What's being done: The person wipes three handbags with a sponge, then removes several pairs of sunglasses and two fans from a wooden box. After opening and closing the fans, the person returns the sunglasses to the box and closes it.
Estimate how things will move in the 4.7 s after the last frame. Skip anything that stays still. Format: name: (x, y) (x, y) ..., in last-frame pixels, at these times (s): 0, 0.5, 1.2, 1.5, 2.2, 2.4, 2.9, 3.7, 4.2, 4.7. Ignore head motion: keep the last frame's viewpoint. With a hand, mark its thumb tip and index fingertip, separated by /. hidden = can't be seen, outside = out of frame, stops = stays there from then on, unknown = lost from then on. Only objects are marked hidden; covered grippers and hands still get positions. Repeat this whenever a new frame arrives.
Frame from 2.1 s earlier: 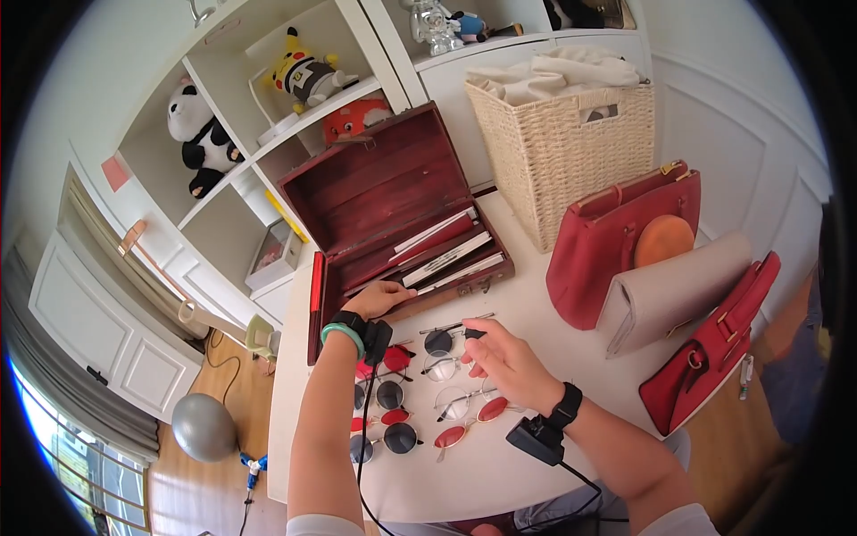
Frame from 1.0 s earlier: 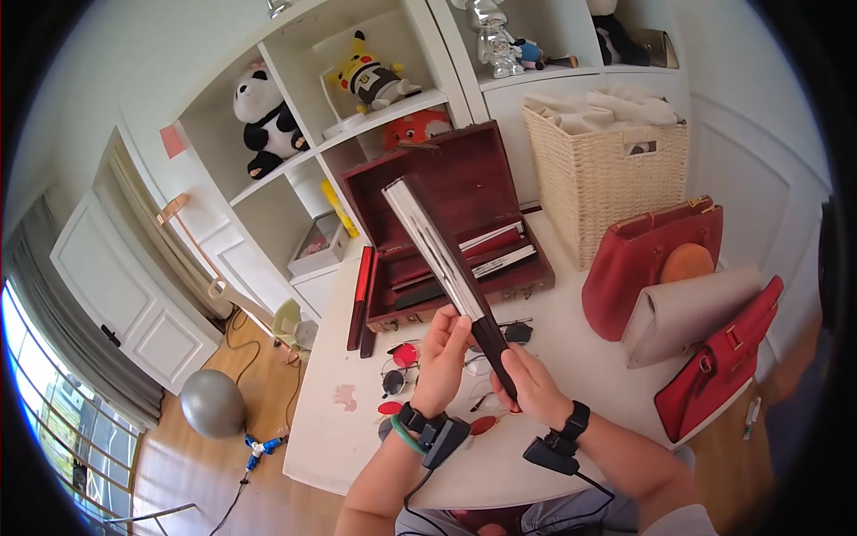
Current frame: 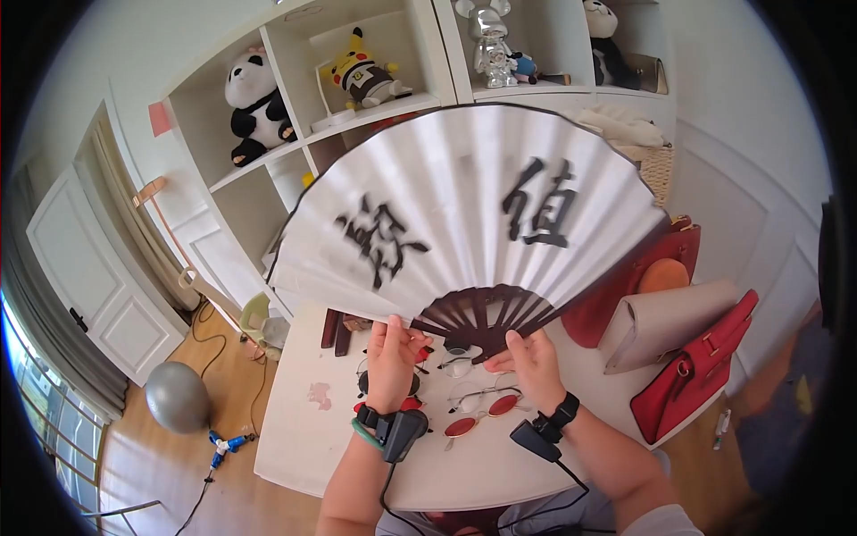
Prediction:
white folding fan with dark red ribs, lettered 颜值: (469, 228) (468, 225) (456, 235) (437, 257) (436, 307) (426, 315) (453, 335) (471, 356) (481, 364) (498, 354)
left hand: (395, 318)/(407, 317) (392, 319)/(405, 316) (384, 317)/(401, 309) (385, 316)/(410, 302) (415, 323)/(451, 316) (402, 323)/(433, 312) (430, 330)/(459, 328) (463, 343)/(490, 353) (506, 394)/(486, 328) (497, 418)/(486, 360)
right hand: (511, 332)/(505, 330) (520, 326)/(511, 327) (504, 337)/(497, 334) (488, 356)/(482, 349) (468, 399)/(463, 393) (467, 404)/(463, 399) (474, 376)/(465, 353) (489, 353)/(483, 365) (490, 348)/(493, 352) (512, 329)/(516, 315)

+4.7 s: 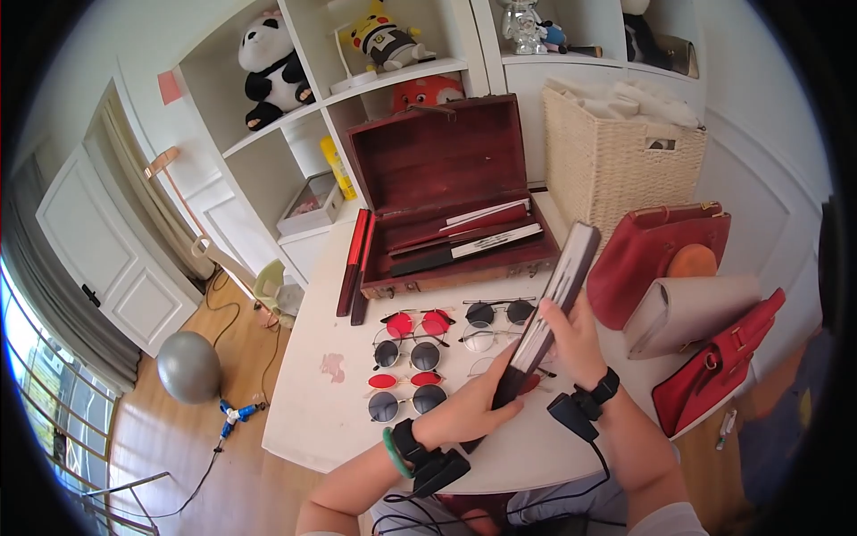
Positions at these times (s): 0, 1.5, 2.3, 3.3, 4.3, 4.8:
white folding fan with dark red ribs, lettered 颜值: (540, 332) (362, 249) (368, 246) (359, 259) stops
white folding fan with black ribs, lettered 花钱的: (466, 251) (466, 251) (466, 251) (484, 252) stops
left hand: (522, 400)/(514, 336) (356, 277)/(345, 256) (363, 287)/(357, 262) (455, 270)/(448, 254) (482, 307)/(495, 294) (480, 321)/(488, 323)
right hand: (543, 305)/(547, 290) (531, 313)/(528, 298) (526, 320)/(523, 308) (527, 321)/(524, 312) (507, 342)/(503, 338) (505, 349)/(510, 352)

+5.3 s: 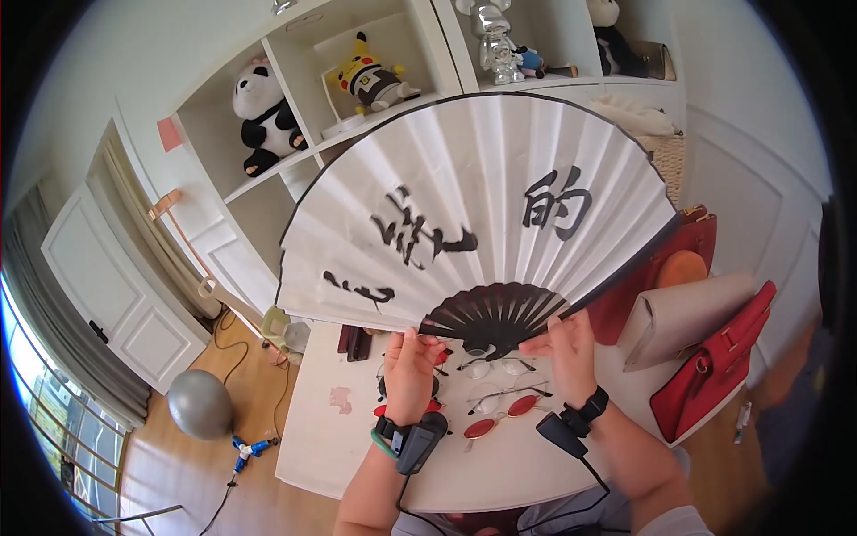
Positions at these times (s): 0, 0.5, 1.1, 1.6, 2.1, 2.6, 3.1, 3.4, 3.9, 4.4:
white folding fan with black ribs, lettered 花钱的: (479, 225) (479, 223) (464, 254) (471, 313) (467, 324) (465, 336) (467, 343) (465, 347) (467, 347) (491, 326)
left hand: (410, 331)/(422, 325) (408, 332)/(420, 323) (422, 333)/(436, 330) (461, 349)/(479, 357) (441, 342)/(467, 345) (472, 350)/(473, 349) (467, 346)/(477, 354) (467, 344)/(477, 354) (462, 343)/(473, 354) (491, 364)/(495, 355)
right hand: (553, 316)/(553, 312) (559, 313)/(554, 307) (527, 339)/(526, 328) (496, 387)/(489, 373) (500, 378)/(486, 363) (493, 395)/(480, 365) (490, 398)/(478, 356) (492, 398)/(480, 355) (497, 396)/(480, 356) (499, 368)/(504, 347)

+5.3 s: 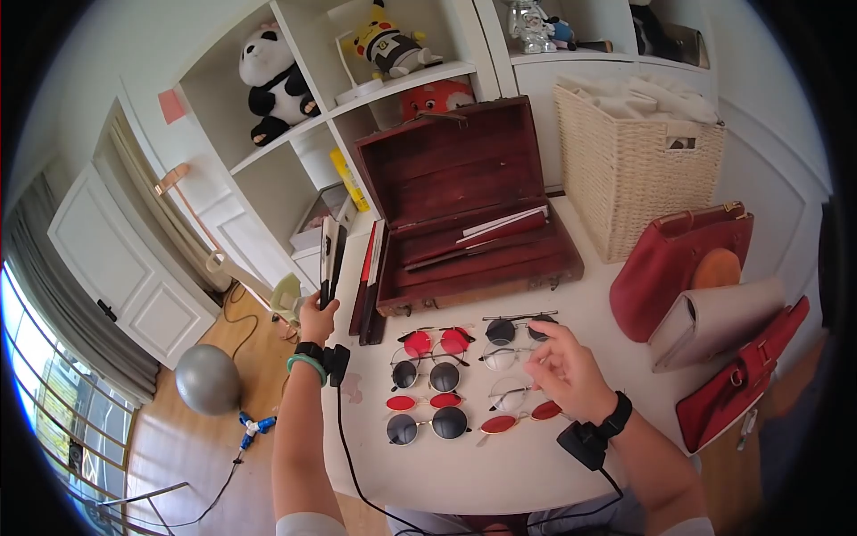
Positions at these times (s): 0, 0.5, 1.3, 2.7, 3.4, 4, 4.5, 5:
white folding fan with black ribs, lettered 花钱的: (328, 275) (357, 281) stops
white folding fan with dark brown ribs, lettered 得瑟: (471, 249) (471, 249) (500, 242) (531, 274) (563, 275) (538, 278) (503, 322) (518, 266)
left hand: (337, 299)/(324, 291) (353, 303)/(348, 294) (464, 262)/(464, 245) (501, 334)/(512, 325) (506, 352)/(513, 332) (497, 352)/(515, 334) (509, 360)/(512, 339) (487, 350)/(493, 339)
right hand: (531, 370)/(533, 326) (525, 377)/(525, 337) (528, 375)/(525, 343) (530, 366)/(526, 353) (544, 355)/(548, 358) (547, 353)/(544, 351) (532, 370)/(511, 386) (540, 364)/(532, 357)

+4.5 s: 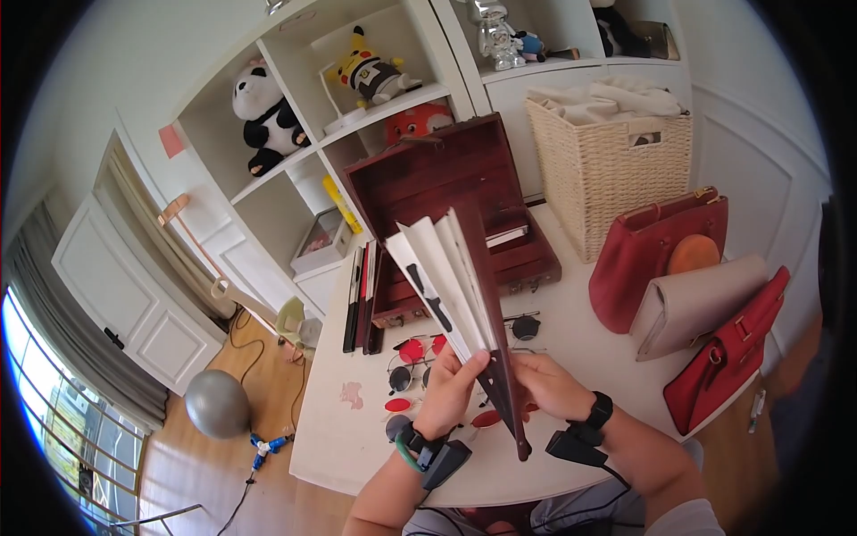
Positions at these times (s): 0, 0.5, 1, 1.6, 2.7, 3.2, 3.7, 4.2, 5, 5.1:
white folding fan with dark brown ribs, lettered 得瑟: (463, 315) (470, 267) (464, 231) (479, 213) (463, 220) (472, 274) (475, 303) (482, 317) (458, 331) (458, 328)
left hand: (483, 354)/(487, 336) (462, 346)/(468, 336) (427, 332)/(434, 317) (416, 332)/(420, 315) (417, 332)/(422, 316) (453, 339)/(464, 329) (448, 337)/(482, 328) (465, 341)/(498, 346) (465, 343)/(466, 327) (465, 345)/(462, 326)
right hand: (506, 363)/(489, 378) (513, 356)/(506, 351) (536, 324)/(531, 325) (556, 309)/(544, 314) (560, 307)/(548, 305) (514, 358)/(509, 331) (509, 375)/(492, 348) (500, 385)/(486, 361) (500, 388)/(495, 343) (500, 386)/(496, 342)

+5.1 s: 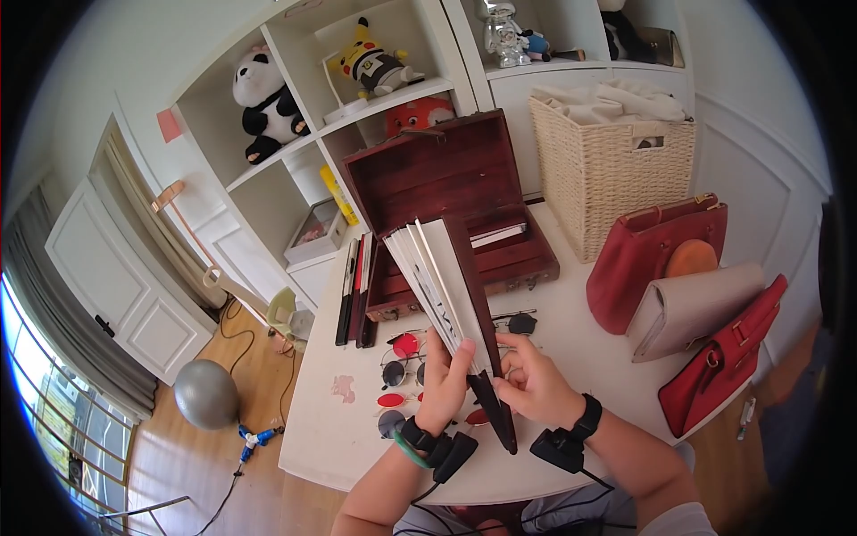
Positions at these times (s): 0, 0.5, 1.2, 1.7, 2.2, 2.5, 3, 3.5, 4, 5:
white folding fan with dark brown ribs, lettered 得瑟: (459, 323) (456, 327) (509, 281) (345, 261) (351, 286) (349, 285) (360, 283) stops
white folding fan with reddish wooden ribs: (487, 234) (487, 234) (487, 234) (487, 234) (487, 234) (487, 234) (503, 215) (510, 214) (513, 214) (530, 255)
left hand: (464, 340)/(461, 322) (461, 341)/(468, 329) (508, 376)/(498, 339) (349, 306)/(334, 292) (357, 309)/(341, 302) (353, 296)/(334, 289) (448, 260)/(440, 234) (438, 267)/(433, 238) (439, 256)/(436, 241) (483, 330)/(493, 324)
right hand: (497, 383)/(495, 338) (495, 394)/(487, 345) (516, 351)/(521, 306) (514, 358)/(509, 319) (515, 355)/(509, 322) (513, 358)/(506, 328) (514, 355)/(507, 329) (515, 355)/(507, 334) (514, 357)/(504, 338) (510, 350)/(506, 343)

